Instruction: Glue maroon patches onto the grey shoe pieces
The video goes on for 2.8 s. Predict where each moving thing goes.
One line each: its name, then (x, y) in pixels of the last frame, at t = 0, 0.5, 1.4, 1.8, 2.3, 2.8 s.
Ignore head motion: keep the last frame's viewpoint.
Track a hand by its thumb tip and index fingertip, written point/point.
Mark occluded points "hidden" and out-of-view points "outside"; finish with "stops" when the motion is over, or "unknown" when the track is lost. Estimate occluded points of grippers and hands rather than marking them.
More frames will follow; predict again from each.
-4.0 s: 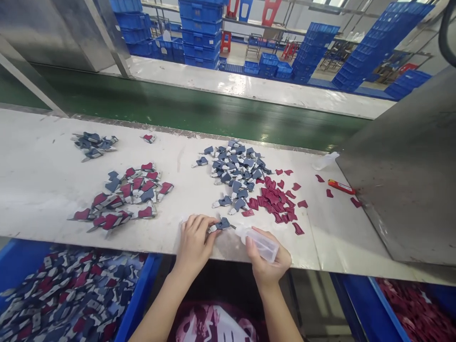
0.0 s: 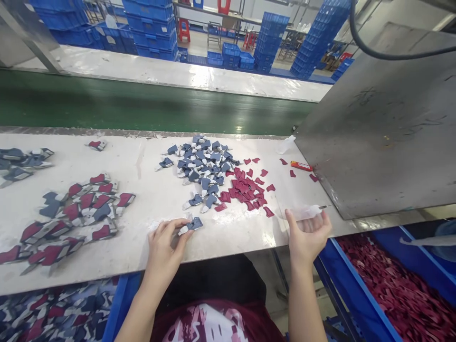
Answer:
grey shoe piece: (192, 225) (191, 225) (197, 230) stops
maroon patch: (221, 207) (223, 206) (198, 235) (201, 236) (206, 239) (202, 238)
left hand: (189, 230)/(189, 224) (188, 230)/(185, 222) (195, 240)/(192, 228) (196, 239)/(193, 228) (199, 245)/(195, 232) (196, 240)/(194, 228)
right hand: (290, 212)/(322, 211) (220, 205)/(224, 206) (203, 230)/(203, 225) (204, 235)/(203, 235) (210, 230)/(202, 226) (206, 236)/(201, 226)

